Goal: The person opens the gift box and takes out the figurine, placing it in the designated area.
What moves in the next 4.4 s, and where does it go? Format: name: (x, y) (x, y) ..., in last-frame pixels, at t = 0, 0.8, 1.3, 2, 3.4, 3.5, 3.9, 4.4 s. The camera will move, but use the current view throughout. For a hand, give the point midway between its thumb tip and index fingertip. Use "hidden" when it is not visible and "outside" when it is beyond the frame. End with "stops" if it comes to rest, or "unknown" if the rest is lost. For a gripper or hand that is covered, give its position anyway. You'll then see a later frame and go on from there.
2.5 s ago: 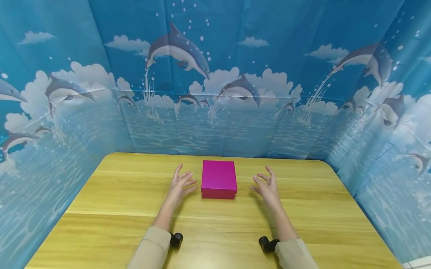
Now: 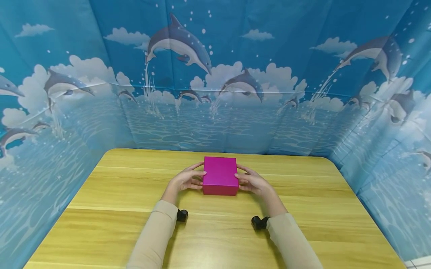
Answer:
magenta gift box lid: (221, 172) (221, 171) (221, 170) (221, 168) (223, 165) (224, 164) (224, 161) (226, 161)
right hand: (243, 170) (242, 168) (243, 167) (244, 166) (247, 161) (248, 160) (249, 159) (251, 157)

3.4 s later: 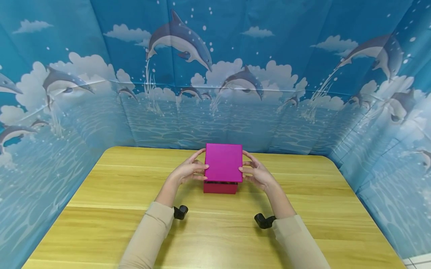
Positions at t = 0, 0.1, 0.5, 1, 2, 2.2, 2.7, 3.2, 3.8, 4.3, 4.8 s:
magenta gift box lid: (224, 163) (224, 162) (225, 159) (226, 159) (224, 161) (222, 162) (213, 164) (198, 165) (179, 169) (170, 172) (167, 178)
left hand: (213, 157) (214, 157) (215, 158) (213, 157) (213, 153) (212, 155) (202, 157) (187, 159) (170, 163) (161, 166) (158, 173)
right hand: (247, 159) (248, 158) (250, 157) (251, 156) (248, 157) (246, 157) (237, 158) (222, 160) (204, 163) (193, 166) (189, 173)

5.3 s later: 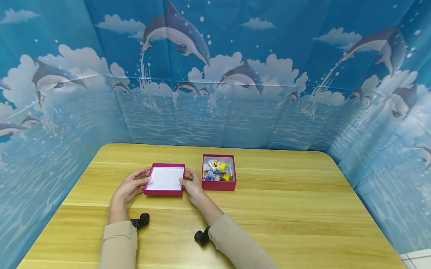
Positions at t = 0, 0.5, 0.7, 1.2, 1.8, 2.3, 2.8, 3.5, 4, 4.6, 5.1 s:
left hand: (157, 173) (158, 173) (158, 173) (159, 174) (158, 176) (158, 176) (152, 168) (172, 159) (195, 159) (209, 163) (210, 165)
right hand: (188, 174) (189, 175) (189, 175) (189, 175) (189, 177) (189, 177) (190, 167) (223, 150) (227, 155) (224, 162) (223, 162)

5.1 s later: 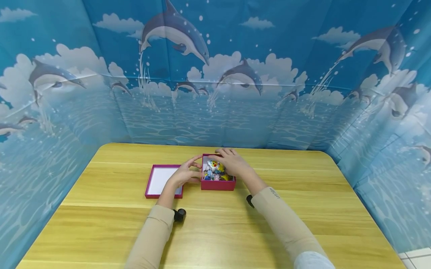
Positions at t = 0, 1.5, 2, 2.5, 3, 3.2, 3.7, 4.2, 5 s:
yellow Pikachu figurine with white hood: (217, 166) (218, 166) (218, 163) (220, 161) (221, 163) (221, 166) (219, 175) (216, 186) (211, 199)
right hand: (222, 162) (223, 165) (224, 164) (226, 161) (227, 163) (227, 166) (225, 176) (222, 185) (218, 199)

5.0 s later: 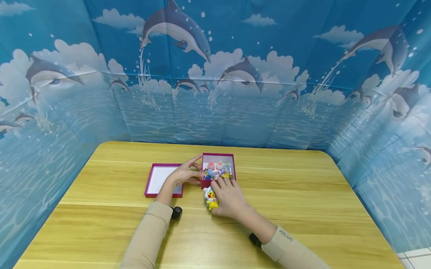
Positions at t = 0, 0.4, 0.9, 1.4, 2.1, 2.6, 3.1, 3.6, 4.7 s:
right hand: (218, 198) (217, 199) (218, 201) (218, 202) (217, 202) (218, 195) (223, 172) (226, 162) (226, 163)

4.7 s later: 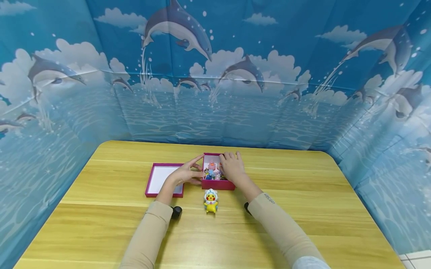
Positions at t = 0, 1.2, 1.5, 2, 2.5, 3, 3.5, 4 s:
small pale pink figurine with white base: hidden (221, 166) (221, 166) (223, 162) (225, 162) (227, 169) (226, 180) (227, 193)
right hand: (227, 162) (228, 162) (227, 161) (228, 157) (230, 158) (232, 167) (235, 177) (235, 191)

